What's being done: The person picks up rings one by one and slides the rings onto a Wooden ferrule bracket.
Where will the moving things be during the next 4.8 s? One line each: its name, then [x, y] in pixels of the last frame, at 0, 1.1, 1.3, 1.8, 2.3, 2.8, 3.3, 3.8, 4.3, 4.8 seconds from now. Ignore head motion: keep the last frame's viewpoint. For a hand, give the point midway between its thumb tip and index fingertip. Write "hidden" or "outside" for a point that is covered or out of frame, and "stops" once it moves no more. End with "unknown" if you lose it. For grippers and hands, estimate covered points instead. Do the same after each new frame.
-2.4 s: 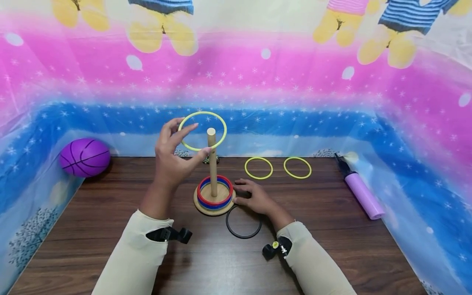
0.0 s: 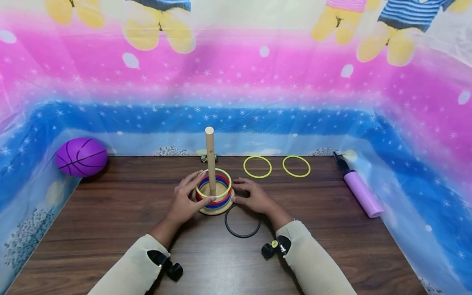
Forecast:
left hand: [206, 183] [205, 182] [205, 182] [206, 183] [205, 184] [203, 191] [203, 193] unknown

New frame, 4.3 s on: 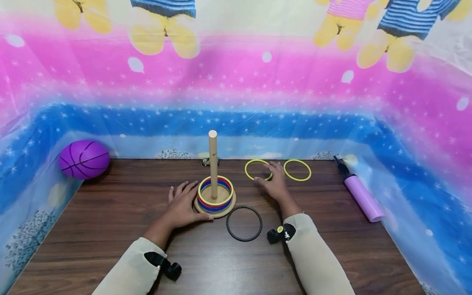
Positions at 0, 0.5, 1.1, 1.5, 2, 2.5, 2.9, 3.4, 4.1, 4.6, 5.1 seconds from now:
yellow plastic ring: [259, 170] [259, 170] [258, 171] [258, 171] [255, 165] [251, 157] [248, 152] [246, 139] [231, 136] [222, 150] [218, 168]
right hand: [255, 170] [255, 171] [255, 173] [255, 172] [254, 167] [249, 161] [248, 156] [245, 146] [233, 142] [224, 158] [220, 172]

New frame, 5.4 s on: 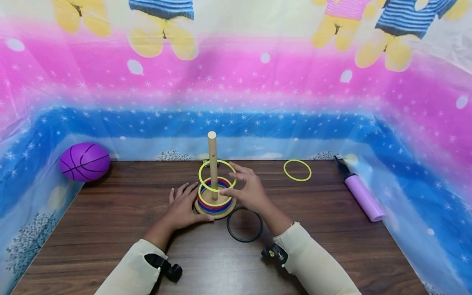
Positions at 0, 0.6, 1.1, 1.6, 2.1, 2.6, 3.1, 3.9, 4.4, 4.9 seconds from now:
yellow plastic ring: [218, 176] [216, 185] [216, 188] stops
right hand: [220, 180] [219, 188] [219, 191] [218, 193] [218, 194] [217, 193] [218, 193] [221, 187] [241, 172] [268, 169]

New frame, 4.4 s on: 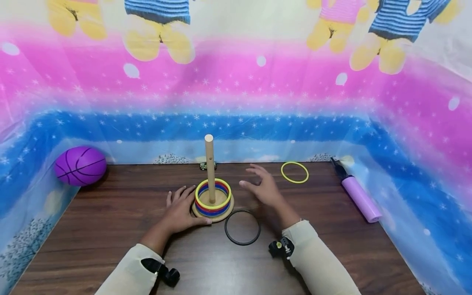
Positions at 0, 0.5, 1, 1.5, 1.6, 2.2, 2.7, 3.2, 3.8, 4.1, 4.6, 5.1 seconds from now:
yellow plastic ring: [295, 172] [295, 172] [295, 172] [295, 172] [295, 172] [295, 172] [294, 173] [291, 171] [280, 165] [274, 162] [269, 159] [258, 151]
right hand: [239, 174] [266, 171] [282, 169] [288, 171] [289, 171] [287, 172] [287, 173] [285, 173] [276, 168] [271, 165] [265, 162] [256, 156]

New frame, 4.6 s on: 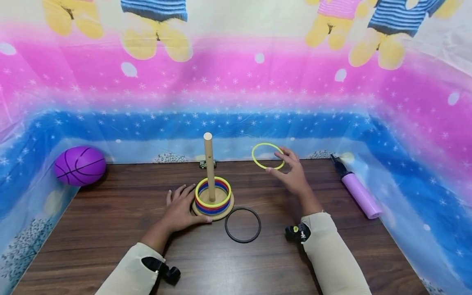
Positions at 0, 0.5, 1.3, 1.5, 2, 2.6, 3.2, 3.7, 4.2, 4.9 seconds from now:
yellow plastic ring: [268, 157] [256, 149] [232, 138] [225, 140] [217, 159] [215, 178] [213, 187] stops
right hand: [265, 160] [255, 154] [231, 147] [225, 149] [218, 165] [216, 181] [214, 189] stops

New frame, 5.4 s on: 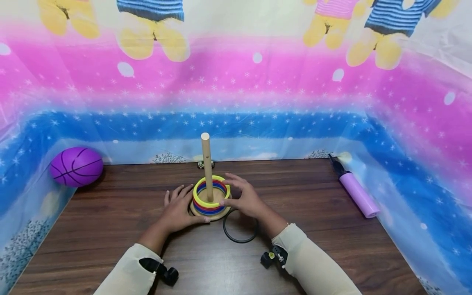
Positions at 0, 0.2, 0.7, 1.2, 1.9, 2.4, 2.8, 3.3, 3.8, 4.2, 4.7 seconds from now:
black plastic ring: [240, 225] [240, 225] [240, 225] [240, 225] [240, 225] [242, 224] [244, 223] [245, 221] [244, 215] [247, 199] [253, 172]
right hand: [218, 190] [222, 192] [234, 198] [240, 212] [242, 219] [244, 220] [246, 219] [248, 218] [250, 213] [250, 200] [255, 179]

